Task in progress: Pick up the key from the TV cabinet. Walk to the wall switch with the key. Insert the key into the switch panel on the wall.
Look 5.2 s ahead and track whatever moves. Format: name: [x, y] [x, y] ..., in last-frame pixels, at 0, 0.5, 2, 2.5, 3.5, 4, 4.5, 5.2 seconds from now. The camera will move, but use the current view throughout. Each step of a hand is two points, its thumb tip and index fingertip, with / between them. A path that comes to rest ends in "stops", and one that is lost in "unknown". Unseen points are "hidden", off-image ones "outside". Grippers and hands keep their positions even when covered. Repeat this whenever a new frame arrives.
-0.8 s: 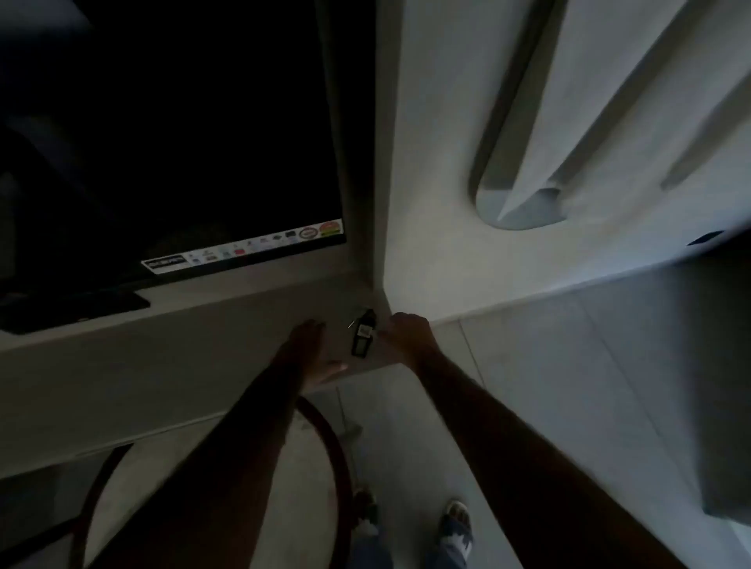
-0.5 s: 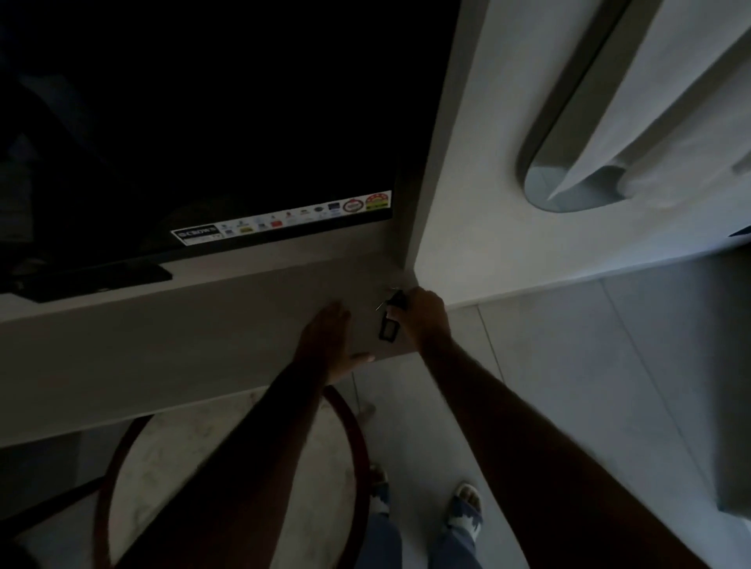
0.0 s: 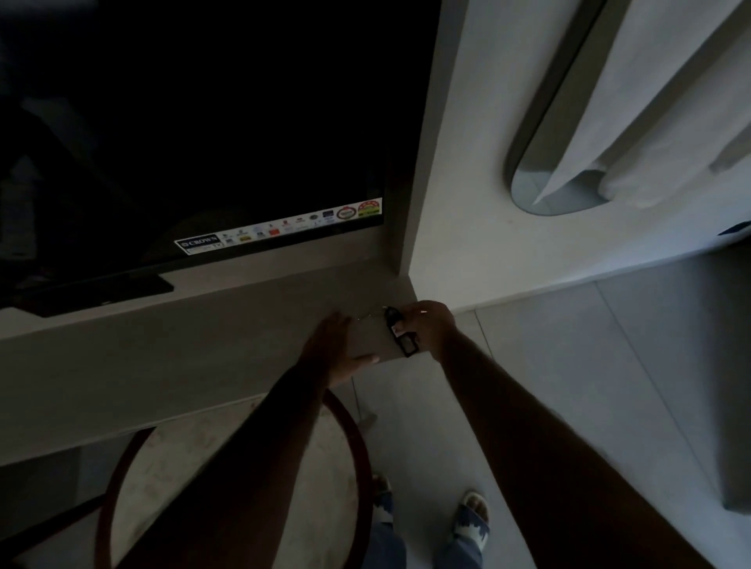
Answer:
key with black tag: [400, 330] [467, 307] hidden hidden hidden outside outside outside
left hand: [377, 355]/[347, 313] [432, 337]/[396, 283] outside outside outside outside outside outside
right hand: [397, 335]/[400, 318] [467, 306]/[470, 294] unknown

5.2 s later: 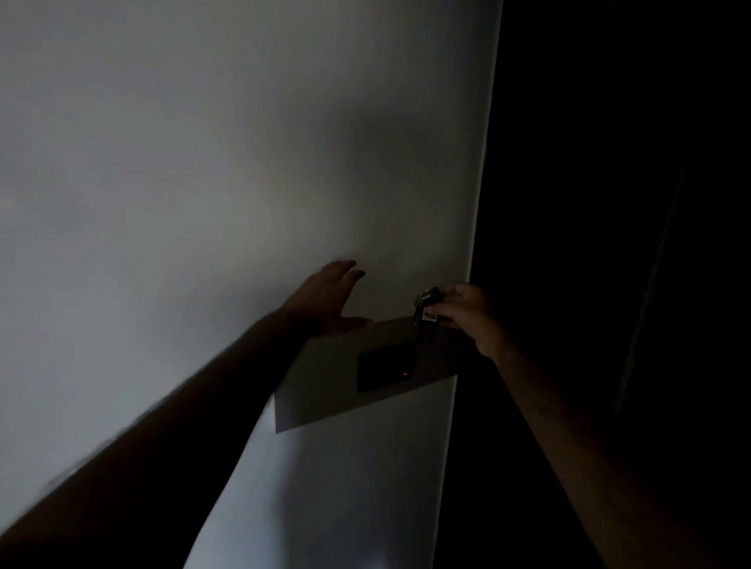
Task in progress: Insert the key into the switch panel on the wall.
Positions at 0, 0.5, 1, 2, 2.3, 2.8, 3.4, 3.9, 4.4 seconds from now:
key with black tag: [428, 313] [422, 305] [404, 303] [407, 327] [406, 329] [402, 336] [400, 336] [400, 344] [400, 346]
left hand: [366, 322]/[359, 268] [374, 314]/[358, 264] [367, 299]/[355, 250] [370, 293]/[340, 247] stops
right hand: [428, 312]/[435, 297] [423, 306]/[426, 291] [405, 305]/[406, 291] [410, 334]/[406, 320] [407, 334]/[406, 323] [405, 340]/[406, 328] [409, 339]/[403, 327] [409, 345]/[396, 329] [407, 345]/[396, 330]

